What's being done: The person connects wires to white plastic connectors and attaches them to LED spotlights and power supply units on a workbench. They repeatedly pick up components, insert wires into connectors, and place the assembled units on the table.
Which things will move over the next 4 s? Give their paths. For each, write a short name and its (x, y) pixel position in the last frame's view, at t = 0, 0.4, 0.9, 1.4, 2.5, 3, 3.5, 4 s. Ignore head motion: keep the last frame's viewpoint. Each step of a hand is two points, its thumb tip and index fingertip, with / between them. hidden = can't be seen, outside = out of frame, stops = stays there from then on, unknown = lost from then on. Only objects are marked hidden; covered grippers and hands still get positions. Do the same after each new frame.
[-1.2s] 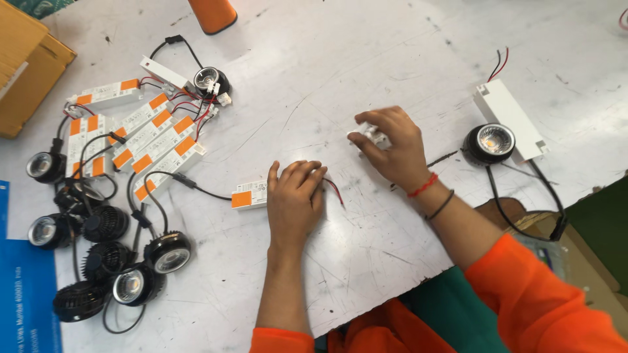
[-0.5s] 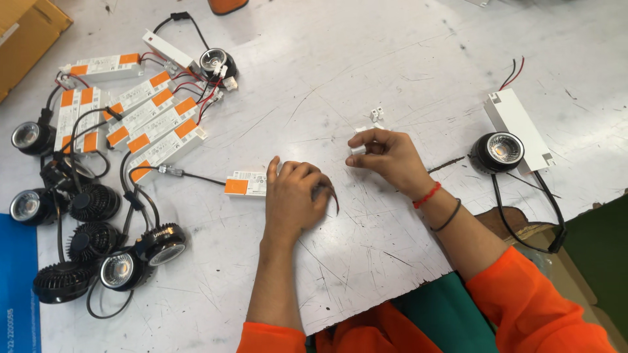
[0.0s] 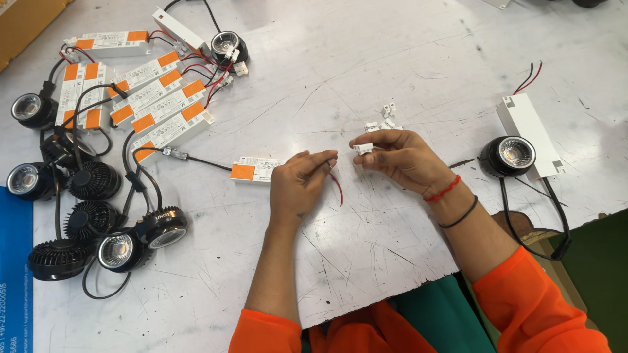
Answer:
small white wire connector: (363, 148) (365, 146) (360, 155) (359, 161) (353, 151) (356, 155) (358, 159) (356, 161)
left hand: (331, 161)/(335, 153) (327, 160)/(336, 141) (340, 161)/(338, 158) (346, 164)/(341, 165) (325, 179)/(332, 168) (332, 164)/(327, 167) (341, 162)/(338, 158) (345, 164)/(338, 167)
right hand: (370, 151)/(359, 143) (375, 140)/(360, 138) (369, 148)/(359, 146) (365, 155)/(373, 142) (359, 147)/(354, 142) (363, 150)/(355, 146) (361, 155)/(374, 143) (358, 157)/(380, 146)

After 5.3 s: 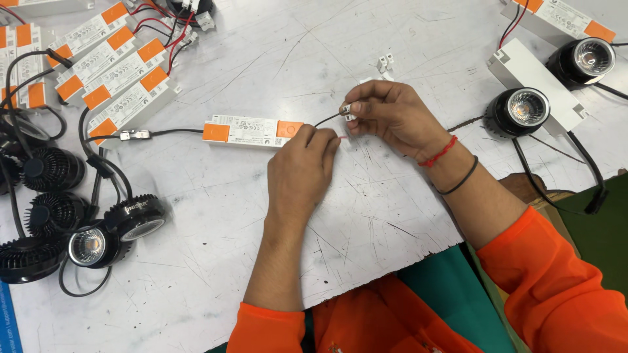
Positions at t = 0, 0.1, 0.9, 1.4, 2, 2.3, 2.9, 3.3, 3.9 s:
white and orange LED driver: (253, 131) (252, 133) (249, 133) (250, 134) (165, 113) stops
small white wire connector: (348, 112) (347, 113) (348, 120) (346, 122) (251, 67) stops
black round LED spotlight: (136, 218) (136, 218) (136, 218) (136, 218) (136, 218) (136, 218) (114, 171) (105, 164) (103, 174)
black round LED spotlight: (518, 112) (518, 112) (518, 112) (518, 112) (518, 112) (518, 112) (518, 112) (518, 112) (394, 216)
white LED driver box: (537, 83) (537, 83) (537, 83) (537, 83) (537, 83) (537, 83) (537, 83) (537, 83) (544, 109)
black round LED spotlight: (94, 245) (94, 245) (94, 245) (94, 245) (94, 245) (94, 245) (63, 214) (50, 198) (53, 205)
left hand: (336, 142)/(331, 141) (336, 138)/(331, 137) (338, 132)/(333, 135) (340, 134)/(337, 135) (258, 117)/(238, 95) (239, 166)/(200, 149) (150, 152)/(34, 166) (150, 157)/(30, 167) (381, 265)/(342, 213)
right hand: (354, 106)/(348, 100) (355, 109)/(346, 102) (360, 121)/(345, 111) (354, 123)/(342, 113) (345, 117)/(335, 100) (339, 117)/(334, 110) (324, 130)/(324, 127) (387, 149)/(399, 140) (381, 230)/(385, 185)

